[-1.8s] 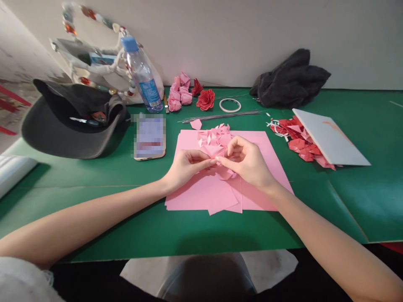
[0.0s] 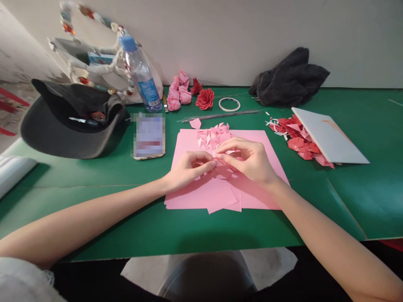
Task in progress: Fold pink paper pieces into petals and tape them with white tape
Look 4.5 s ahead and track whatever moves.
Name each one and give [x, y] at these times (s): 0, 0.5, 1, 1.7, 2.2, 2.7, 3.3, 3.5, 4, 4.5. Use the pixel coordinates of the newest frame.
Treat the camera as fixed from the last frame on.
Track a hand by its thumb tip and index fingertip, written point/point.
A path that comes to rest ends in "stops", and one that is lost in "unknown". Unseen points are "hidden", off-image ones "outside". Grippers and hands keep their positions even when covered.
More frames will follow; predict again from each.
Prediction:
left hand: [218, 163]/[218, 168] [217, 161]/[219, 165] [215, 159]/[217, 165] [216, 162]/[216, 168] [213, 158]/[211, 166] [215, 160]/[213, 167] [216, 160]/[211, 167] [214, 156]/[208, 163] [210, 151]/[206, 156] [212, 151]/[212, 156]
right hand: [220, 157]/[217, 155] [221, 158]/[217, 158] [220, 158]/[215, 159] [221, 164]/[217, 159] [223, 150]/[216, 153] [220, 155]/[218, 157] [221, 161]/[218, 164] [229, 148]/[225, 151] [223, 152]/[222, 155] [217, 159]/[216, 160]

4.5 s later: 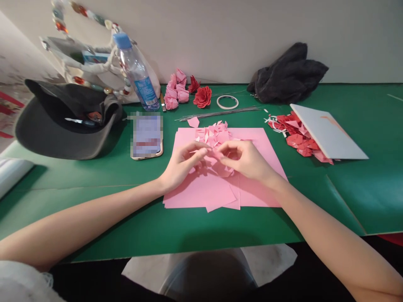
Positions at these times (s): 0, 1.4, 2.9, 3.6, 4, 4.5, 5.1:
pink paper square: [220, 195] [217, 197] [207, 186] [210, 155] [211, 154] [208, 156] [213, 156]
left hand: [210, 150]/[209, 155] [206, 153]/[208, 146] [205, 153]/[208, 146] [208, 150]/[205, 152] [207, 146]/[208, 155] [216, 163]/[210, 162] [211, 152]/[209, 164]
right hand: [215, 158]/[214, 159] [217, 202]/[208, 198] [206, 192]/[205, 196] [210, 158]/[209, 151] [216, 153]/[216, 152] [212, 156]/[211, 158] [216, 151]/[217, 152]

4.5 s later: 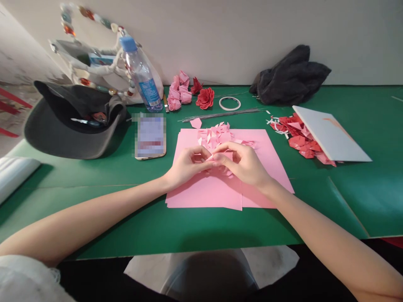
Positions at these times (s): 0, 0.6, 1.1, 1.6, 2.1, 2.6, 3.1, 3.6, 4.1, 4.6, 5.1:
pink paper square: [212, 157] [216, 157] [215, 157] [217, 159] [217, 158] [223, 159] [218, 158] stops
left hand: [219, 164]/[213, 163] [215, 153]/[212, 165] [220, 163]/[219, 163] [220, 160]/[220, 165] [221, 161]/[220, 165] [219, 160]/[217, 165] [218, 156]/[222, 159] [215, 153]/[217, 159] stops
right hand: [215, 156]/[214, 158] [219, 152]/[220, 152] [217, 155]/[216, 158] [218, 153]/[218, 156] [219, 154]/[216, 156] [228, 142]/[224, 148] [220, 153]/[222, 154] [218, 157]/[219, 159] [219, 153]/[220, 155] [217, 155]/[217, 156] [217, 155]/[216, 160]

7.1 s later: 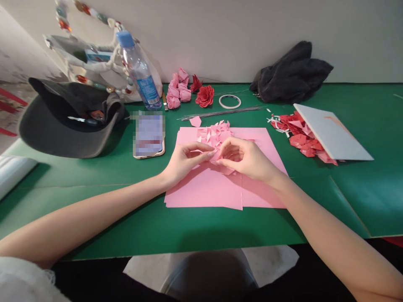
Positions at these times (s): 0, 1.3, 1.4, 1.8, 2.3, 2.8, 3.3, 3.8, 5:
left hand: [215, 154]/[214, 153] [218, 163]/[215, 151] [218, 163]/[216, 150] [217, 169]/[215, 141] [218, 163]/[216, 160] [219, 161]/[218, 160] [215, 156]/[214, 157] [216, 158]/[215, 159] [218, 161]/[219, 164]
right hand: [217, 163]/[220, 158] [218, 162]/[226, 151] [218, 161]/[224, 148] [216, 158]/[213, 145] [218, 153]/[218, 153] [220, 154]/[216, 156] [219, 154]/[214, 151] [218, 155]/[216, 154] [218, 155]/[216, 158]

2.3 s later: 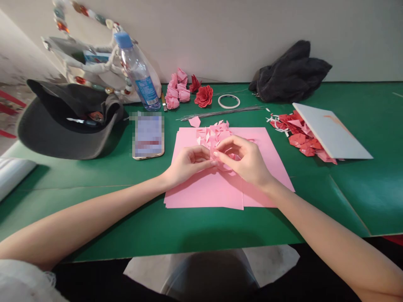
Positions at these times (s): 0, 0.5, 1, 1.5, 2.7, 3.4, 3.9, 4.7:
left hand: [218, 163]/[216, 160] [218, 161]/[218, 160] [214, 156]/[213, 158] [215, 158]/[214, 159] [218, 161]/[219, 164] [218, 157]/[216, 161] [214, 155]/[210, 160] [214, 158]/[214, 154]
right hand: [218, 154]/[218, 154] [220, 155]/[215, 157] [218, 154]/[214, 151] [217, 156]/[216, 154] [217, 155]/[216, 158] [220, 153]/[221, 158] [216, 153]/[220, 163] [216, 159]/[215, 162]

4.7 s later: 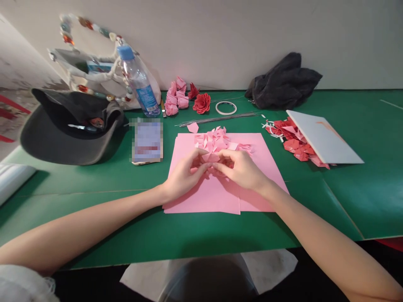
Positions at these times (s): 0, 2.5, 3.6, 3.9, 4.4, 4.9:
pink paper square: [211, 159] [236, 174] [229, 177] [229, 177] hidden hidden
white tape roll: [226, 107] [226, 107] [232, 87] [228, 124] [231, 163] [219, 200]
left hand: [211, 164]/[211, 159] [234, 173]/[235, 174] [204, 131]/[202, 114] [211, 124]/[221, 129] [234, 180]/[242, 170] [230, 225]/[239, 200]
right hand: [213, 165]/[212, 168] [230, 89]/[230, 86] [243, 92]/[240, 94] [245, 109]/[241, 116] [239, 137]/[225, 131] [230, 194]/[225, 195]

